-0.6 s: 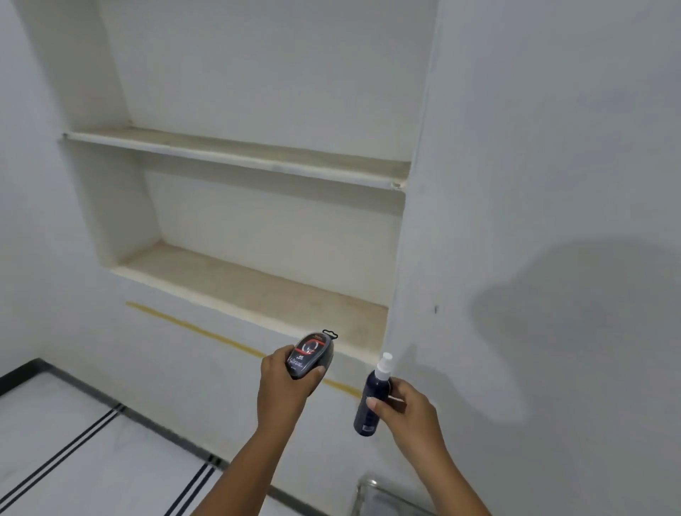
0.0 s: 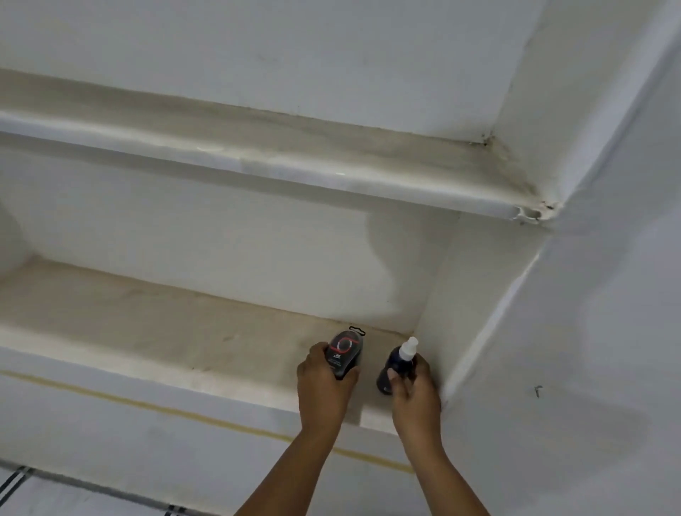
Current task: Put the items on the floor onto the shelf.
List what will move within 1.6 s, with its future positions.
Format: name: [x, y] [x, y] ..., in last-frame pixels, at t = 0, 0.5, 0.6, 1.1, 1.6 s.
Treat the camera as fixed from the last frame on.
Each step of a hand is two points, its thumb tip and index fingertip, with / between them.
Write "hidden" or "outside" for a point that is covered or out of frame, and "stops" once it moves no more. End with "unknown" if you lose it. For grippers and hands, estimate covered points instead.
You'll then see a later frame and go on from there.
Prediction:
left hand: [359, 370]/[332, 348] [337, 393]/[336, 348] [338, 390]/[338, 345] [353, 378]/[349, 340] [351, 378]/[348, 338]
right hand: [393, 371]/[403, 353] [386, 386]/[397, 363] [388, 388]/[398, 367] stops

